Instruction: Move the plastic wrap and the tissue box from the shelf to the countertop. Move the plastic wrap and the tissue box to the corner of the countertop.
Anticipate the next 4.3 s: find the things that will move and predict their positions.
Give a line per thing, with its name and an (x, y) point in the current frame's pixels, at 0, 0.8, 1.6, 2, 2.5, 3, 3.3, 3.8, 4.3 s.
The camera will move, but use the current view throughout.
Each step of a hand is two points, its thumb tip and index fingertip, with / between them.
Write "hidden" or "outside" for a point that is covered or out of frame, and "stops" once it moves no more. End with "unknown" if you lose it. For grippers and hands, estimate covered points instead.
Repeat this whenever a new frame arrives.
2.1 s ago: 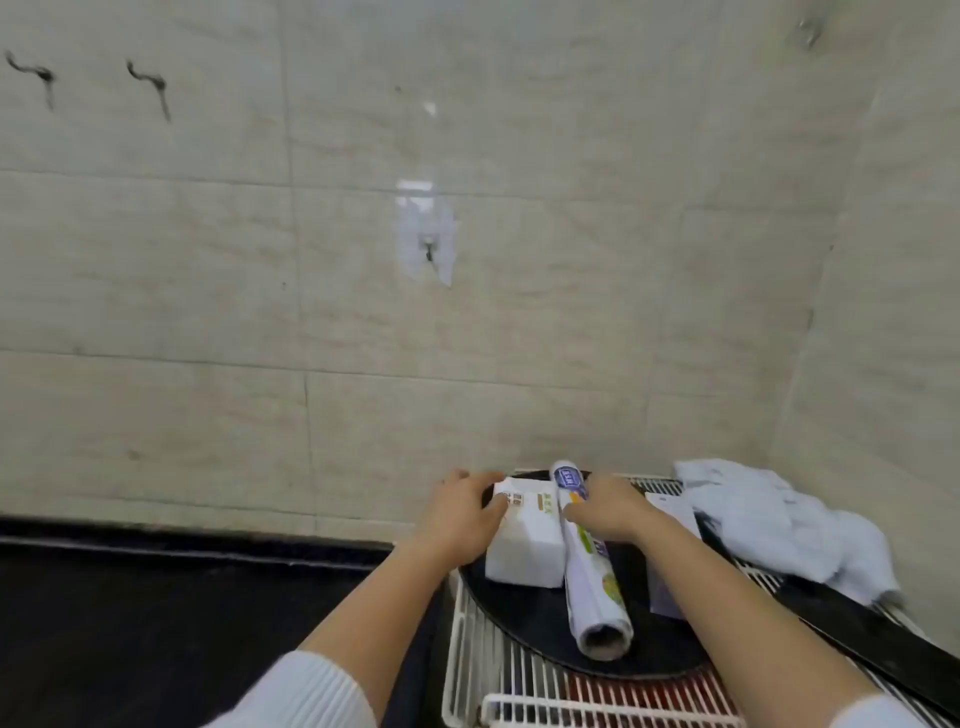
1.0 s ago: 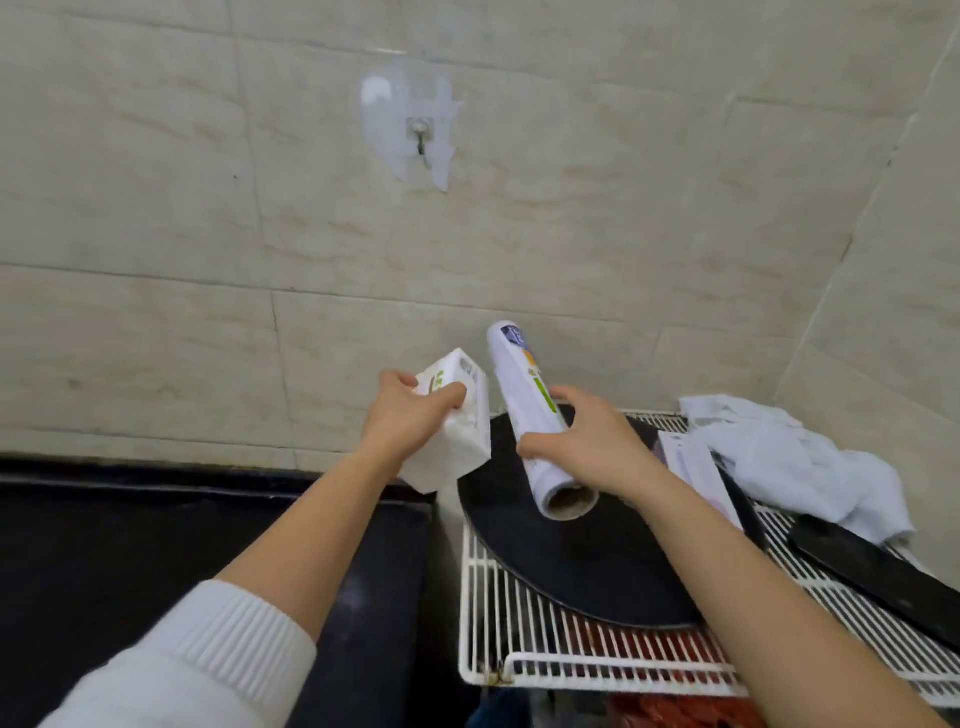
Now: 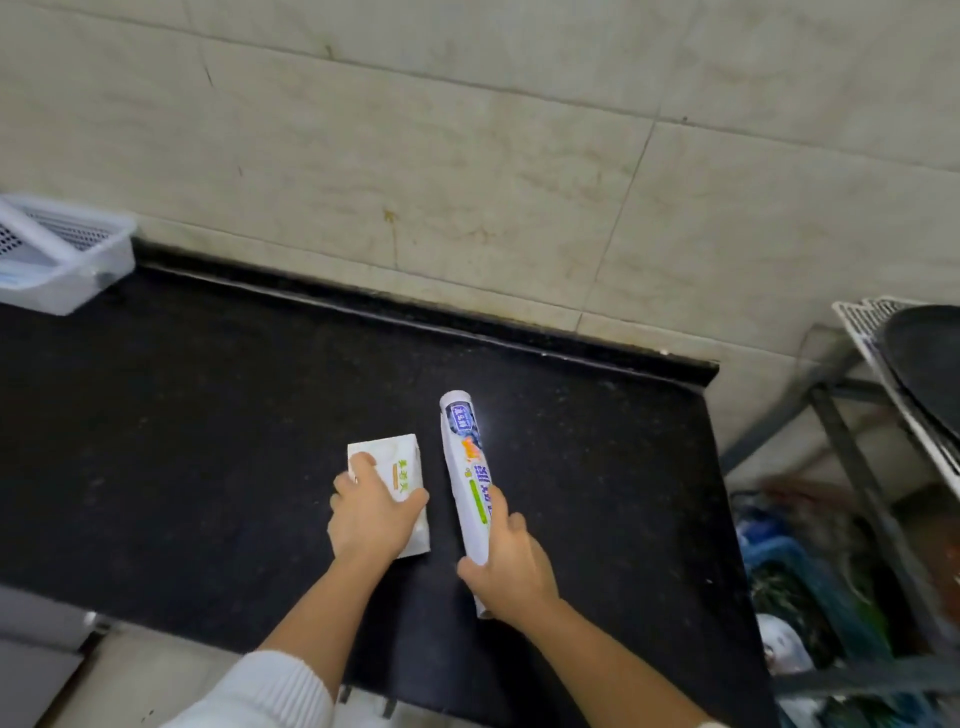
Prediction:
purple and white box: outside outside outside outside outside (594, 494) (577, 520) (584, 525) (584, 525)
left hand: (421, 491)/(371, 465) (602, 386)/(574, 355) outside outside (845, 410)/(807, 384) (427, 543)/(416, 525) (378, 606)/(365, 589) (326, 572)/(300, 559) (424, 525)/(358, 468)
right hand: (465, 558)/(493, 488) (655, 435)/(696, 392) outside outside outside (597, 497)/(611, 467) (561, 546)/(583, 507) (505, 492)/(524, 450) (437, 517)/(476, 491)

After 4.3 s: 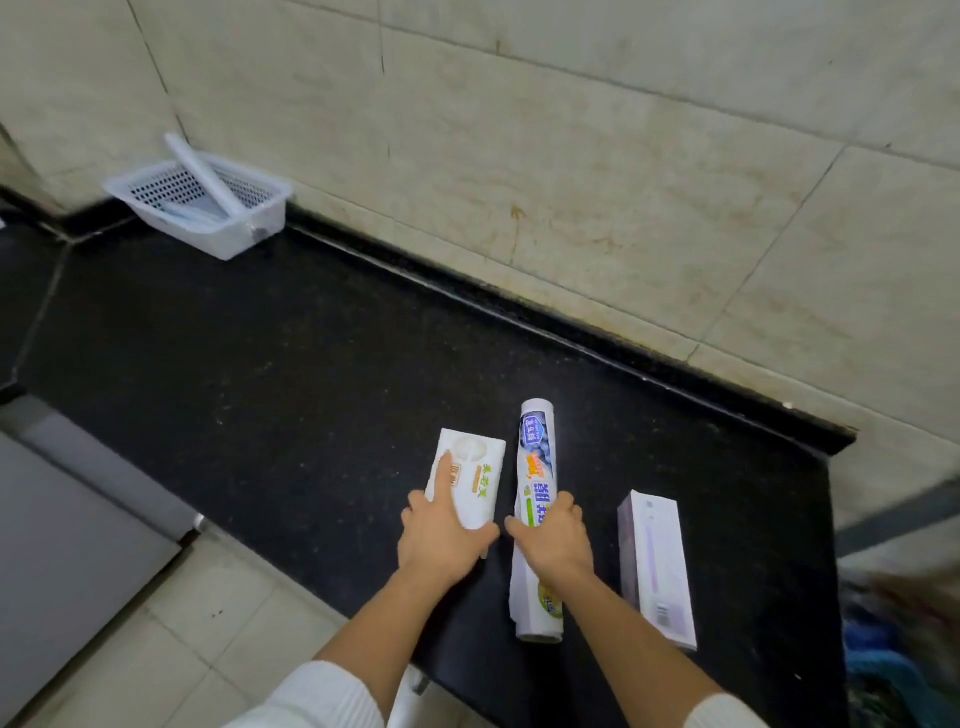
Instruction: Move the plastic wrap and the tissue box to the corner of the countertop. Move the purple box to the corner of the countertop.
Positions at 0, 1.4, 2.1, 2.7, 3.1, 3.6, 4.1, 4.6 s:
full white tissue pack: (466, 483) outside outside outside stops
thick plastic wrap roll: (537, 519) (99, 287) (81, 280) (71, 273) stops
printed plastic wrap packaging sleeve: (537, 519) (99, 287) (81, 280) (71, 273) stops
purple and white box: (657, 569) (657, 569) (657, 569) (657, 569) (657, 569) (657, 569) (648, 545) (612, 519)
left hand: (496, 523)/(444, 451) outside outside (133, 296)/(144, 271) (277, 441)/(299, 415) (476, 562)/(491, 520) (531, 551)/(540, 501) (518, 532)/(515, 481)
right hand: (507, 518)/(550, 503) (71, 288)/(116, 287) (61, 283)/(107, 279) (162, 307)/(208, 306) (293, 477)/(339, 483) (524, 619)/(576, 630) (624, 562)/(688, 559) (598, 549)/(643, 527)

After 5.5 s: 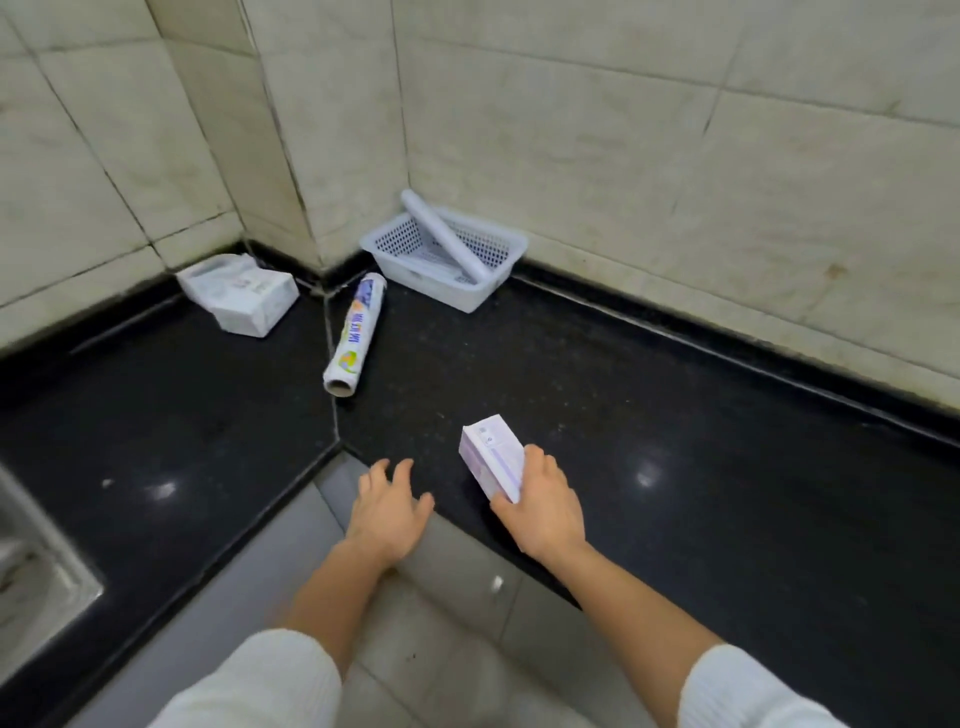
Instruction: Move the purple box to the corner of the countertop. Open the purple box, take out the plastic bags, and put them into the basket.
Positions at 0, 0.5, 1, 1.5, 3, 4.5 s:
purple and white box: (495, 462) (432, 362) (399, 290) (403, 276) (383, 279) (380, 252)
left hand: (427, 488)/(404, 456) (397, 379)/(387, 361) (384, 278)/(394, 288) (398, 270)/(400, 265) (385, 288)/(401, 271) (392, 287)/(384, 240)
right hand: (498, 489)/(523, 459) (428, 374)/(452, 356) (396, 288)/(412, 286) (417, 246)/(420, 244) (425, 236)/(422, 237) (393, 243)/(408, 227)

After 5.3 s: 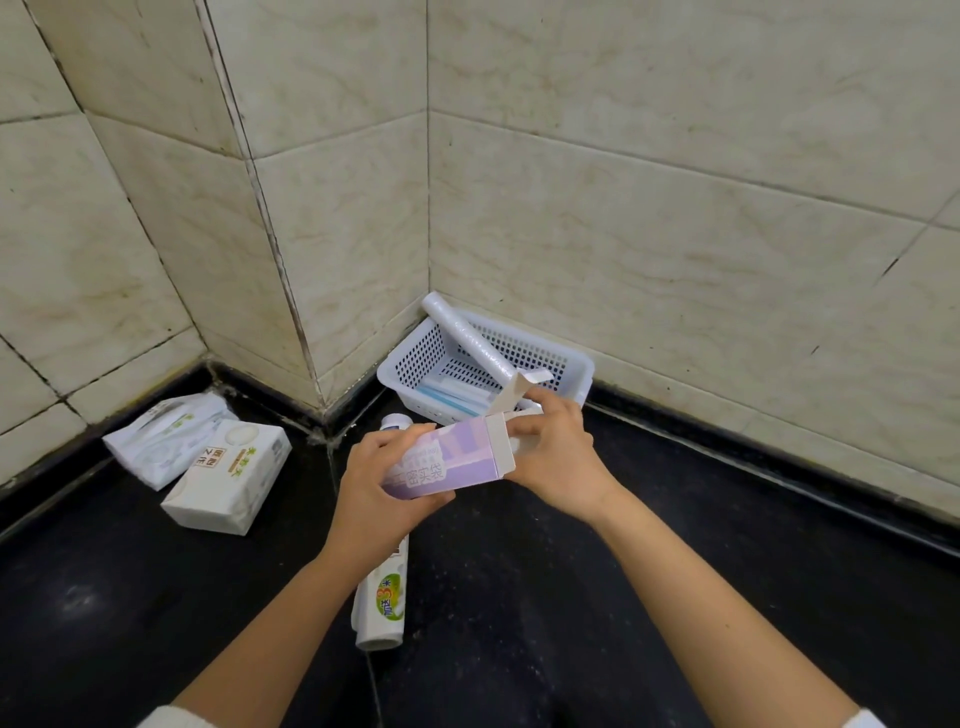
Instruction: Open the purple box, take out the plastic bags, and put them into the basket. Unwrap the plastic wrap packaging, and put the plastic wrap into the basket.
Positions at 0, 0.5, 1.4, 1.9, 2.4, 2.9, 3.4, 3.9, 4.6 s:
thick plastic wrap roll: (386, 549) (386, 549) (386, 549) (386, 549) (386, 549) (392, 539) (422, 529) (432, 527) (497, 403)
printed plastic wrap packaging sleeve: (386, 549) (386, 549) (386, 549) (386, 549) (386, 549) (392, 539) (414, 531) (407, 546) (453, 515)
purple and white box: (447, 456) (422, 449) (531, 515) (581, 545) stops
large bundle of clear plastic bags: (518, 435) (533, 420) (610, 380) (505, 395) (491, 412) (484, 409) stops
left hand: (450, 494)/(433, 425) (424, 485)/(407, 414) (498, 538)/(509, 469) (488, 464)/(476, 416) (467, 439)/(459, 397) (409, 533)/(352, 513) (412, 572)/(379, 521) (386, 579)/(407, 550) (417, 526)/(394, 500)
right hand: (483, 465)/(487, 437) (566, 419)/(550, 419) (640, 386)/(648, 383) (532, 387)/(541, 386) (527, 409)/(529, 400) (427, 450)/(421, 452) (415, 512)/(434, 493) (403, 529)/(456, 520) (489, 412)/(499, 423)

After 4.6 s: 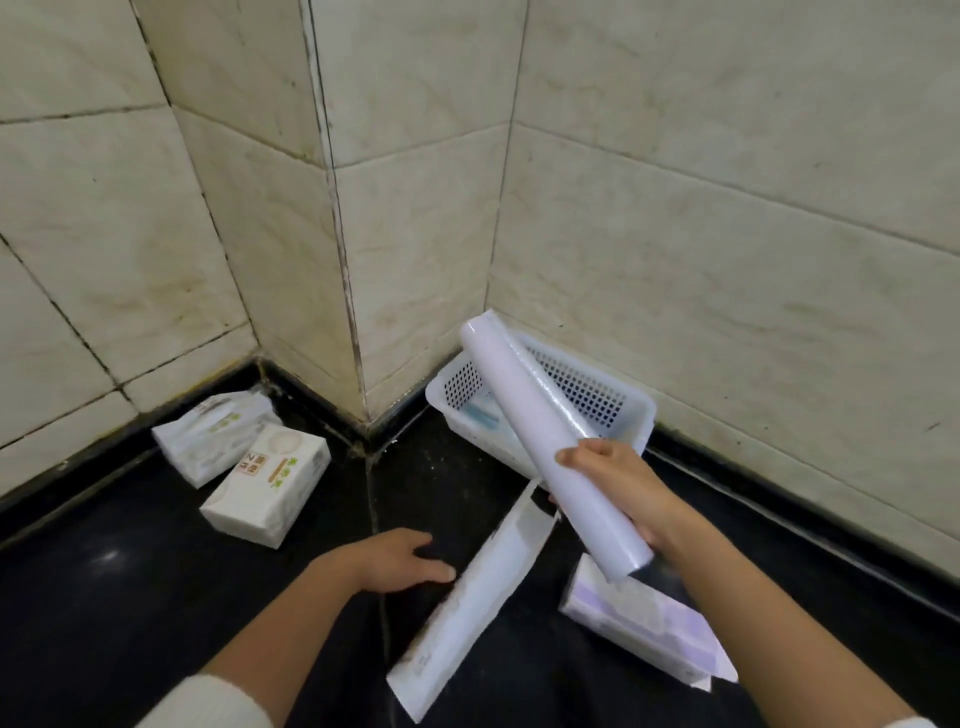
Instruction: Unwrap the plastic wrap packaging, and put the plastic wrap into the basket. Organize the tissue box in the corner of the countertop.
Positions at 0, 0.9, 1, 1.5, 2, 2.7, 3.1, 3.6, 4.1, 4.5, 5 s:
full white tissue pack: (267, 483) (267, 483) (267, 483) (267, 483) (267, 483) (270, 480) (264, 456) (252, 417) stops
thick plastic wrap roll: (555, 444) (522, 379) (523, 381) (529, 382) (544, 393) (544, 393) (544, 393) (544, 393) (544, 393) (544, 393) (533, 380)
opened crumpled tissue pack: (213, 434) (213, 434) (213, 434) (213, 434) (213, 434) (230, 434) (222, 396) (237, 377) (237, 382) (225, 386) (225, 386)
left hand: (457, 570)/(431, 530) (480, 441)/(477, 415) (481, 440)/(477, 414) (484, 442)/(479, 408) (338, 441)/(322, 408) (200, 478)/(187, 447) (164, 412)/(161, 407) (178, 393)/(176, 391) (205, 406)/(183, 371) (417, 436)/(416, 409) (496, 421)/(492, 402)
right hand: (551, 461)/(557, 470) (527, 414)/(542, 387) (536, 408)/(548, 384) (534, 406)/(549, 391) (399, 422)/(405, 406) (257, 534)/(280, 465) (241, 510)/(270, 441) (232, 444)/(253, 404) (273, 423)/(286, 401) (459, 425)/(465, 413) (534, 397)/(548, 378)

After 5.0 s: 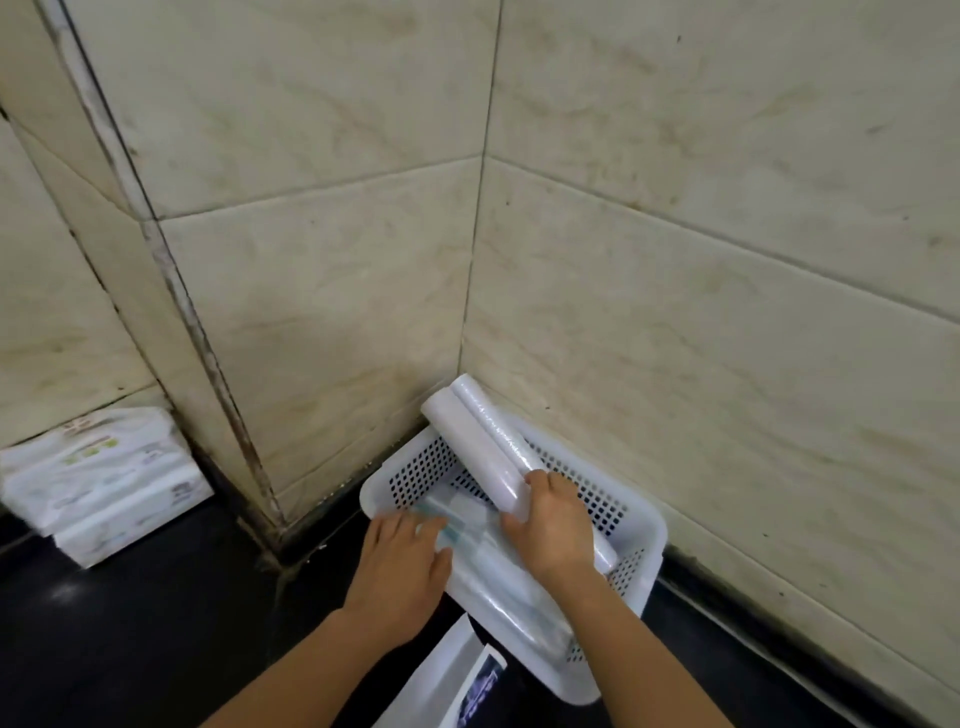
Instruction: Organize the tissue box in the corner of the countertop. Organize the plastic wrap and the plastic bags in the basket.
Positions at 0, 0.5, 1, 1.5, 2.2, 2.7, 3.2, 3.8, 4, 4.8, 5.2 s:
thick plastic wrap roll: (506, 477) (528, 455) (535, 429) (512, 447) (527, 459) stops
printed plastic wrap packaging sleeve: (447, 683) (447, 683) (447, 683) (447, 683) (447, 683) (447, 683) (447, 683) (447, 683) (447, 683) (399, 709) outside
large bundle of clear plastic bags: (507, 588) (507, 588) (507, 588) (507, 588) (492, 574) (528, 545) (548, 497) (451, 545) (450, 541) (456, 566) (456, 566)
thin plastic wrap roll: (522, 458) (522, 458) (518, 487) (512, 492) (507, 485) stops
small bundle of blue-striped plastic bags: (453, 518) hidden hidden hidden (470, 525) (476, 554) (524, 604) stops
left hand: (446, 542)/(447, 509) (485, 498)/(473, 443) (483, 514)/(500, 467) (493, 481)/(495, 464) (440, 517)/(474, 488) (440, 530)/(480, 505) (489, 572)/(508, 550) (417, 492)/(412, 455) (412, 497)/(415, 461) outside outside
right hand: (504, 504)/(525, 476) (528, 495)/(544, 466) (546, 462)/(561, 433) (531, 472)/(539, 457) (502, 619)/(518, 543) (525, 569)/(517, 554) (550, 522)/(546, 516) (436, 555)/(452, 520) (437, 557)/(456, 505) outside outside

